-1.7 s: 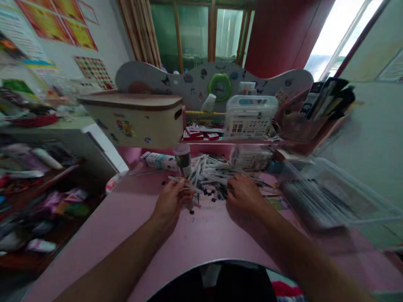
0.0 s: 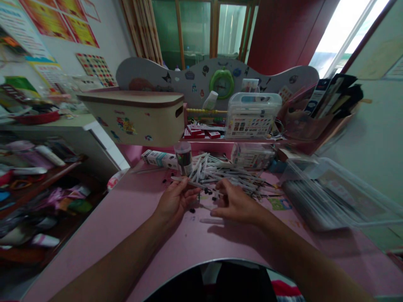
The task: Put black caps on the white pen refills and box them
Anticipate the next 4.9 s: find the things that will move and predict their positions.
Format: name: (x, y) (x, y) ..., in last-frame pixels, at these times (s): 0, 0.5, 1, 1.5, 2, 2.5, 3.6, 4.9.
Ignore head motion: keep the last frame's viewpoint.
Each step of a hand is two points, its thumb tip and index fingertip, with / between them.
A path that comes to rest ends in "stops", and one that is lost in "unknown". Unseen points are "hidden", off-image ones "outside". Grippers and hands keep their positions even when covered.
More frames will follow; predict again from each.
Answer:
thin pen refill: hidden (222, 189) (215, 194) (210, 191) (210, 188) stops
translucent pen cap: (212, 221) (212, 210) hidden hidden hidden hidden hidden hidden
left hand: (188, 181)/(188, 180) (180, 179)/(182, 179) (187, 182)/(188, 181) (188, 182)/(188, 181) (189, 182)/(189, 181) (192, 183)/(191, 182) (193, 186)/(193, 183) (196, 187)/(195, 183)
right hand: (213, 213)/(213, 194) (228, 211)/(227, 214) (214, 197)/(213, 201) (211, 200)/(210, 201) (216, 195)/(214, 191) (215, 201)/(213, 197) (219, 199)/(216, 197) (215, 193)/(217, 188)

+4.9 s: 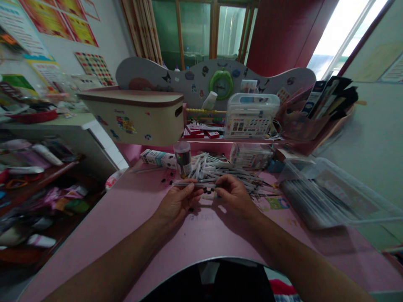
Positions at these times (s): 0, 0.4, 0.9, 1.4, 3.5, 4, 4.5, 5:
white pen barrel: (188, 185) (192, 198) (201, 199) (207, 196) hidden (169, 173) (198, 194) (201, 193)
left hand: (195, 186)/(194, 182) (197, 192)/(201, 191) (205, 208)/(212, 208) (204, 203)/(214, 202) unknown
right hand: (214, 192)/(216, 187) (220, 188)/(223, 183) (219, 192)/(215, 190) (219, 186)/(222, 197) (221, 194)/(219, 198) (220, 197)/(217, 199) (221, 195)/(219, 191) (219, 193)/(217, 191)

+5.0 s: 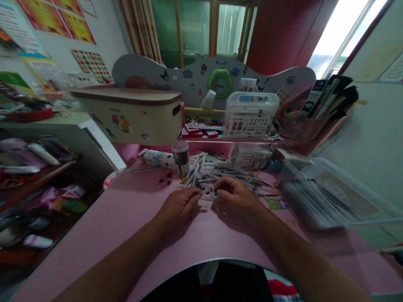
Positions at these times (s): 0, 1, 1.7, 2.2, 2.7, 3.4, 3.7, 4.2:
white pen barrel: (199, 194) (202, 194) (207, 194) (207, 194) (204, 194) (182, 194) (170, 179) (168, 178)
left hand: (201, 197)/(206, 204) (201, 198)/(208, 196) (201, 201)/(208, 195) (201, 201)/(208, 194) (201, 202)/(209, 195) (190, 186)/(194, 183) (171, 174)/(168, 168) (171, 174)/(171, 171)

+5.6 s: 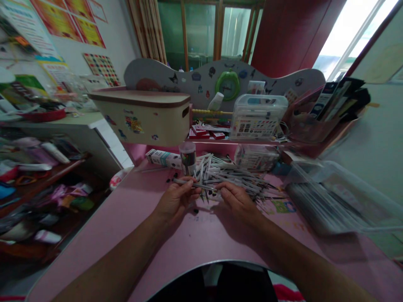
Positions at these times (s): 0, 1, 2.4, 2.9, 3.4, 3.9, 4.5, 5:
white pen barrel: (188, 184) (194, 187) (339, 192) hidden hidden hidden hidden hidden
white pen barrel: hidden hidden hidden hidden hidden (191, 190) (199, 189) (185, 181)
left hand: (194, 183)/(191, 180) (205, 187)/(201, 186) (188, 180)/(190, 178) (180, 188)/(180, 193) (187, 198)/(190, 201) (196, 190)/(199, 191) (203, 189)/(204, 189) (187, 175)/(185, 179)
right hand: (220, 194)/(213, 194) (221, 193)/(220, 195) (333, 175)/(335, 172) (335, 191)/(346, 196) (233, 204)/(229, 205) (222, 198)/(221, 200) (211, 200)/(206, 195) (208, 196)/(205, 195)

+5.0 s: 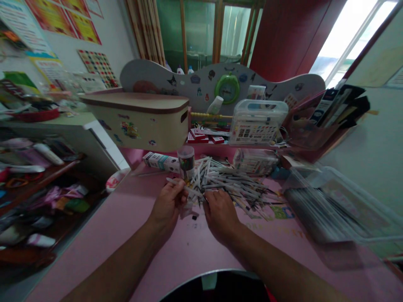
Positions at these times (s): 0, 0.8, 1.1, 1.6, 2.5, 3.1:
thin pen refill: hidden (234, 195) (224, 195) (224, 194) (210, 203) hidden
left hand: (185, 181)/(183, 185) (189, 187)/(192, 187) (192, 187)/(195, 188) (191, 188)/(196, 188) (178, 182)/(185, 183) (187, 185)/(188, 183)
right hand: (207, 202)/(204, 200) (224, 195)/(222, 193) (227, 191)/(224, 191) (229, 187)/(224, 185) (210, 209)/(208, 208) (195, 220)/(197, 226)

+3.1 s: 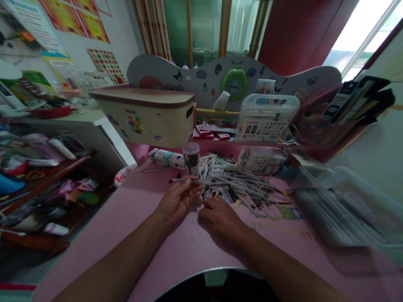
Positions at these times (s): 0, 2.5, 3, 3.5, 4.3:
white pen barrel: (188, 181) (196, 188) (197, 188) (179, 177) (190, 197)
left hand: (191, 182)/(193, 179) (202, 190)/(202, 187) (202, 190)/(202, 187) (181, 174)/(184, 179) (195, 185)/(199, 186)

